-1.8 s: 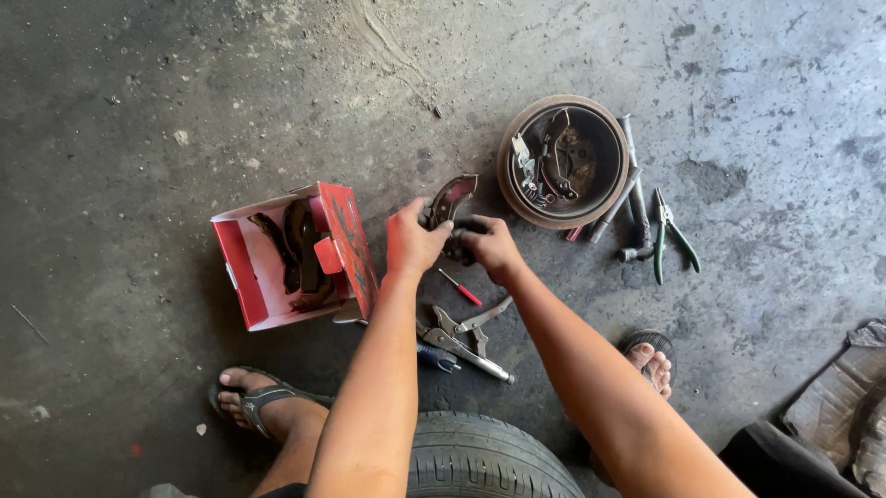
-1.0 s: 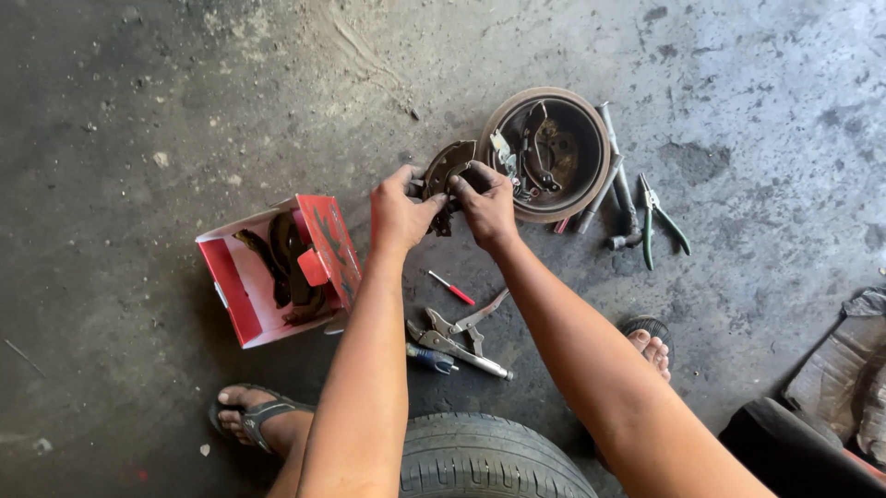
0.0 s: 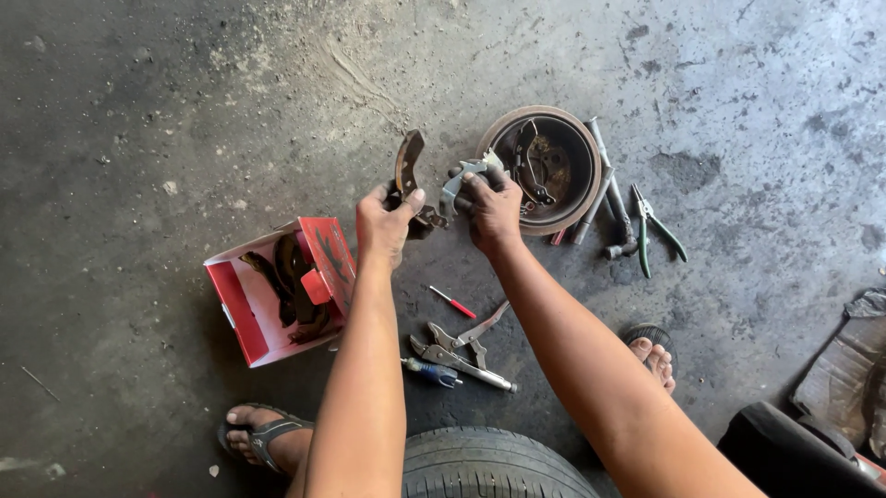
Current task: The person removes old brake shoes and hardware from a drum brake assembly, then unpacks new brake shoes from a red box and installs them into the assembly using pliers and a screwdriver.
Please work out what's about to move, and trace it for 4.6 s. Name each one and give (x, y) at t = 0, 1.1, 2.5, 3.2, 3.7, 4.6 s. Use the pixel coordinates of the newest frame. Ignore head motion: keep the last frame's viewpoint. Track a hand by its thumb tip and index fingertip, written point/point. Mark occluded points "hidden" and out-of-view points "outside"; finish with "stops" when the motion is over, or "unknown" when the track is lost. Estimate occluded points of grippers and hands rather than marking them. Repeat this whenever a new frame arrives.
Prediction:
worn brown brake shoe: (407, 169) (399, 229) stops
curved silver brake lever: (453, 188) hidden (437, 235) (437, 235) (437, 235) (441, 220)
new golden brake shoe: hidden hidden (238, 278) (275, 239) (366, 226) (376, 220)
left hand: (416, 189)/(406, 186) (369, 210)/(367, 206) (261, 308)/(256, 290) (302, 273)/(293, 261) (381, 251)/(379, 234) (385, 244)/(383, 227)
right hand: (457, 171)/(466, 168) (435, 216)/(441, 196) (393, 292)/(388, 245) (321, 329)/(322, 275) (335, 355)/(347, 327) (434, 244)/(452, 231)

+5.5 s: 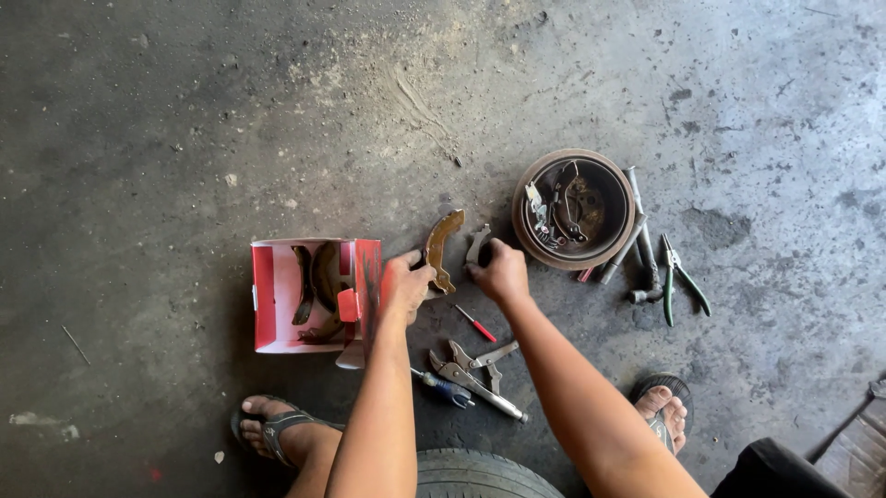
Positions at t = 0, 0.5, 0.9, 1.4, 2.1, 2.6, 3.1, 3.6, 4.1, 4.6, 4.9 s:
new golden brake shoe: (436, 246) (446, 240) (450, 237) (454, 234) (462, 231) (469, 245) (468, 244) (471, 252) stops
dark worn brake shoe with lever: (565, 203) (565, 203) (565, 203) (565, 203) (565, 203) (565, 203) (565, 203) (565, 203) (565, 203) (574, 198) (590, 199)
left hand: (440, 273)/(427, 252) (456, 262)/(440, 244) (451, 258)/(438, 240) (465, 253)/(449, 234) (455, 248)/(447, 233) (415, 226)/(413, 217) (429, 252)/(426, 243) (409, 211)/(407, 200) (468, 219)/(472, 209) (529, 208)/(535, 181) (527, 204)/(529, 189)
right hand: (470, 268)/(483, 255) (453, 253)/(465, 257) (456, 255)/(466, 257) (463, 245)/(472, 252) (463, 263)/(473, 251) (468, 277)/(479, 263) (465, 277)/(473, 271) (512, 244)/(508, 239) (595, 223)/(600, 210) (603, 226)/(598, 212) (613, 226)/(609, 213)

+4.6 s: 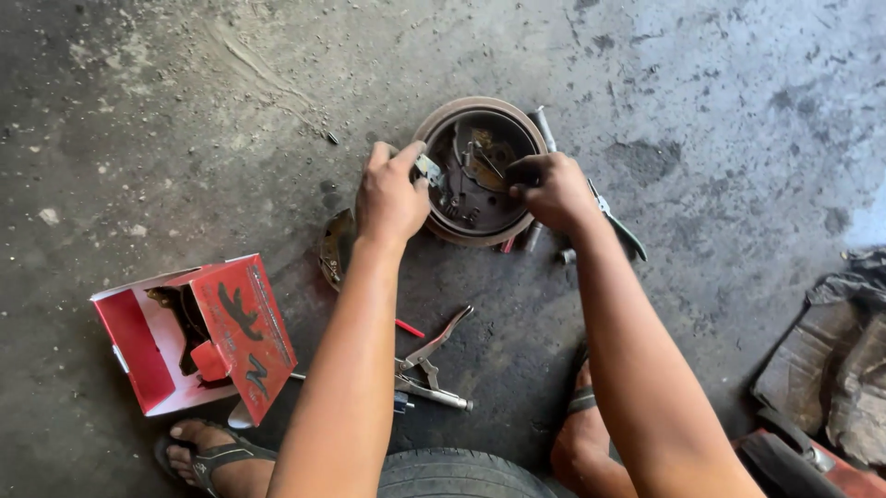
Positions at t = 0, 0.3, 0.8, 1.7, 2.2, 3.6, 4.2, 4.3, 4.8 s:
dark worn brake shoe with lever: (475, 163) (492, 162) (533, 146) (518, 156) (478, 165) (468, 182) stops
shiny silver brake adjuster: (428, 169) (426, 175) (420, 160) (414, 149) (428, 165) (425, 192) stops
left hand: (424, 186)/(423, 151) (421, 181)/(418, 163) (391, 153)/(398, 145) (378, 144)/(384, 137) (406, 171)/(408, 163) (375, 307)/(375, 298) (367, 312)/(367, 302) (368, 312)/(368, 301) (360, 272)/(357, 260)
right hand: (514, 190)/(507, 173) (524, 188)/(519, 172) (576, 173)/(563, 162) (556, 176)/(549, 171) (511, 202)/(510, 179) (330, 159)/(319, 157) (337, 170)/(340, 157) (345, 172)/(346, 155) (355, 197)/(340, 187)

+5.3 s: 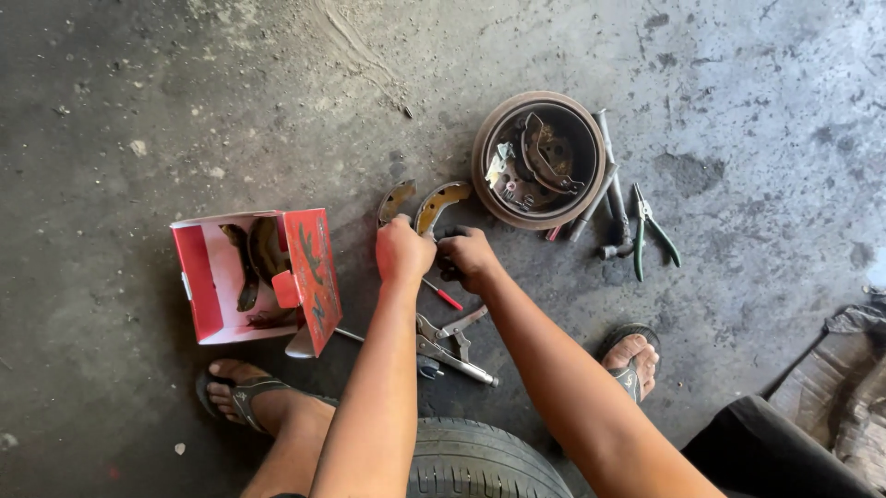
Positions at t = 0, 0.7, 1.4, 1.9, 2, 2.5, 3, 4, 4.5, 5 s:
curved silver brake lever: hidden hidden hidden hidden hidden (517, 258) (394, 164) hidden hidden hidden
new golden brake shoe: (432, 208) (419, 149) (504, 144) (508, 189) (496, 186) (480, 181) (360, 164) (390, 184) (422, 210) (388, 176)
left hand: (425, 235)/(411, 228) (419, 183)/(411, 172) (515, 222)/(490, 197) (538, 276)/(518, 229) (528, 267)/(504, 227) (541, 281)/(499, 232) (453, 230)/(437, 199) (429, 280)/(421, 235) (469, 284)/(460, 237) (449, 243)/(429, 195)
right hand: (438, 251)/(437, 243) (427, 209)/(426, 198) (531, 291)/(519, 237) (546, 338)/(530, 310) (540, 333)/(530, 312) (550, 313)/(536, 297) (521, 272)/(502, 260) (470, 264)/(472, 240) (487, 293)/(493, 272) (496, 279)/(506, 274)

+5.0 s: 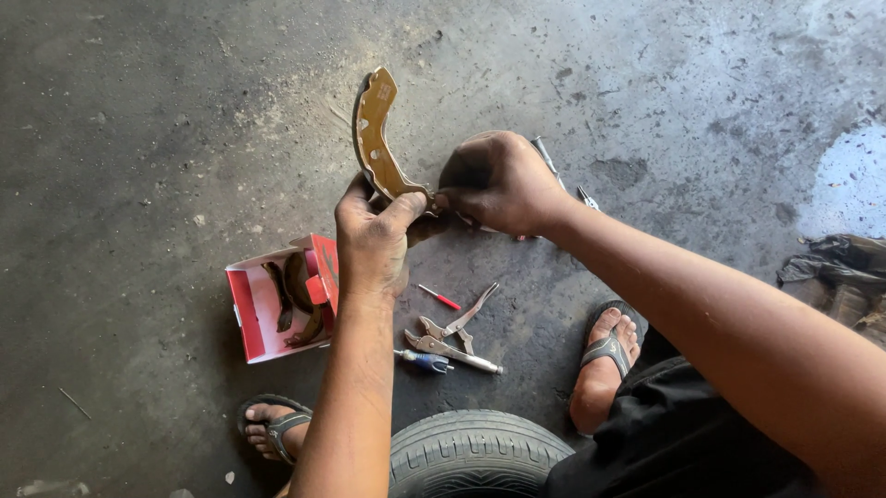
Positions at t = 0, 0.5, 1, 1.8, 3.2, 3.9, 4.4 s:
new golden brake shoe: (372, 144) (384, 147) (366, 151) (351, 150) (321, 179) (297, 207) (340, 182)
small red screwdriver: (442, 297) (442, 297) (442, 297) (442, 297) (442, 297) (442, 297) (442, 275)
left hand: (417, 190)/(401, 166) (420, 197)/(408, 175) (430, 191)/(410, 167) (421, 185)/(395, 164) (404, 181)/(364, 167) (365, 206)/(347, 201) (395, 189)/(382, 183)
right hand: (446, 202)/(451, 198) (442, 208)/(448, 208) (440, 178)/(455, 184) (435, 193)/(429, 190) (422, 184)/(411, 185) (464, 265)/(465, 265) (444, 283)/(440, 276)

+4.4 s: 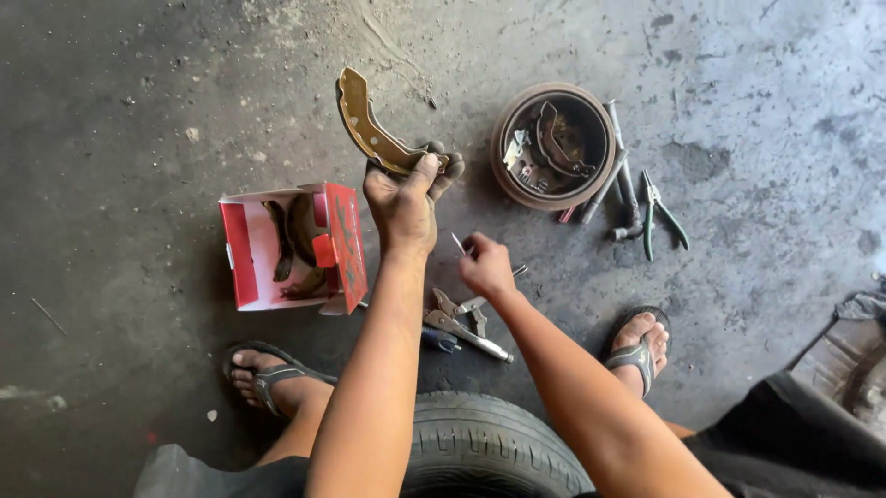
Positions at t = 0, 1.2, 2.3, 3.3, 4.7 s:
new golden brake shoe: (370, 134) (377, 107) (380, 115) (422, 174) (380, 166)
small red screwdriver: (467, 253) (469, 143) (459, 166) (475, 278) hidden
left hand: (437, 154)/(421, 142) (444, 135)/(414, 106) (421, 145)/(408, 129) (434, 201)/(427, 182) (381, 178)/(381, 167)
right hand: (465, 258)/(462, 250) (456, 155)/(455, 168) (453, 171)/(449, 185) (446, 193)/(449, 201) (424, 214)/(415, 203)

